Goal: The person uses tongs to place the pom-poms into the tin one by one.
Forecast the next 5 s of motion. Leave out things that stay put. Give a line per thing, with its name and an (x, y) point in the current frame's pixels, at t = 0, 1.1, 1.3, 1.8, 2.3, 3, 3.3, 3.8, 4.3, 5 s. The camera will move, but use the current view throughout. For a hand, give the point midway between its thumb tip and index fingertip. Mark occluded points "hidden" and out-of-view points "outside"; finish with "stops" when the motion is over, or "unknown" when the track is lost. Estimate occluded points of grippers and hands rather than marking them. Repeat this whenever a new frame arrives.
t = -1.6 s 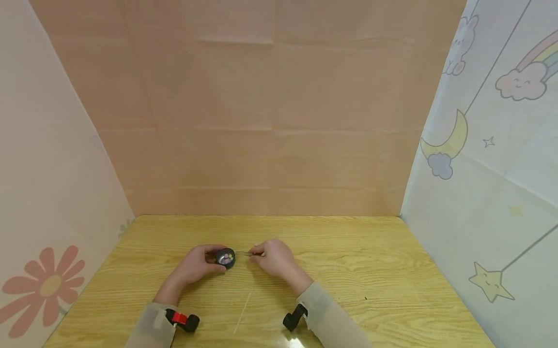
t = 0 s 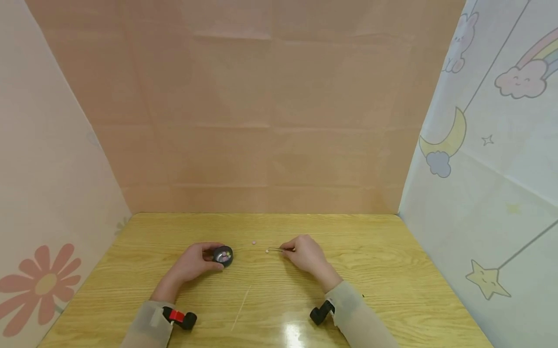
small metal tongs: (282, 249) (281, 250) (280, 249) (279, 248) (274, 247) (265, 247) (261, 248) (258, 249) (250, 250) (239, 253)
pale yellow pom-pom: (267, 250) (267, 250) (266, 249) (266, 249) (260, 246) (251, 246) (247, 247) (243, 249) (235, 249) (227, 254)
right hand: (284, 253) (283, 255) (282, 254) (282, 253) (277, 252) (267, 252) (263, 253) (259, 254) (251, 254) (236, 258)

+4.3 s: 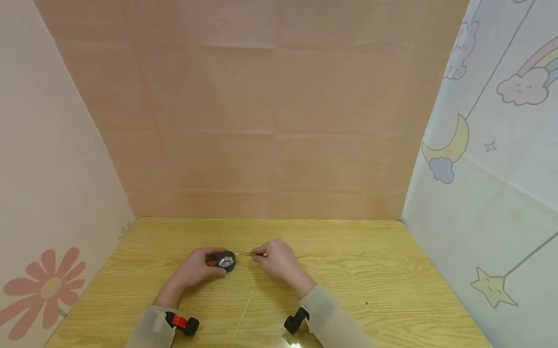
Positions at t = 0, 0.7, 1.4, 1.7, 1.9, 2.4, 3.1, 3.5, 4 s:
small metal tongs: (252, 254) (241, 257) (240, 260) (240, 261) (240, 261) (240, 261) (252, 250) (267, 244) (269, 247)
pale yellow pom-pom: (237, 253) (229, 258) (229, 260) (229, 261) (229, 260) (229, 259) hidden hidden hidden
right hand: (253, 259) (238, 262) (238, 265) (238, 265) (238, 266) (239, 266) (254, 256) (267, 249) (270, 252)

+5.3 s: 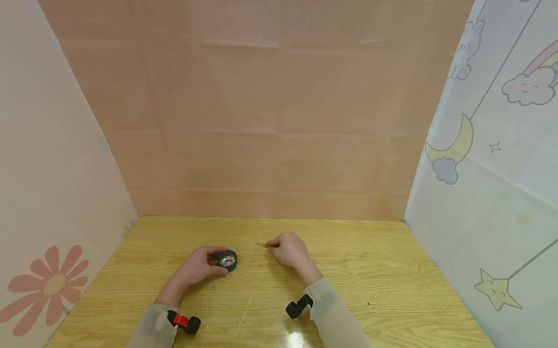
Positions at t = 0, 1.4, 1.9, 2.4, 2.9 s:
small metal tongs: (268, 246) (242, 262) (243, 262) (264, 248) (329, 244)
pink pom-pom: (257, 245) (231, 261) stops
right hand: (268, 250) (239, 266) (239, 266) (267, 252) (332, 247)

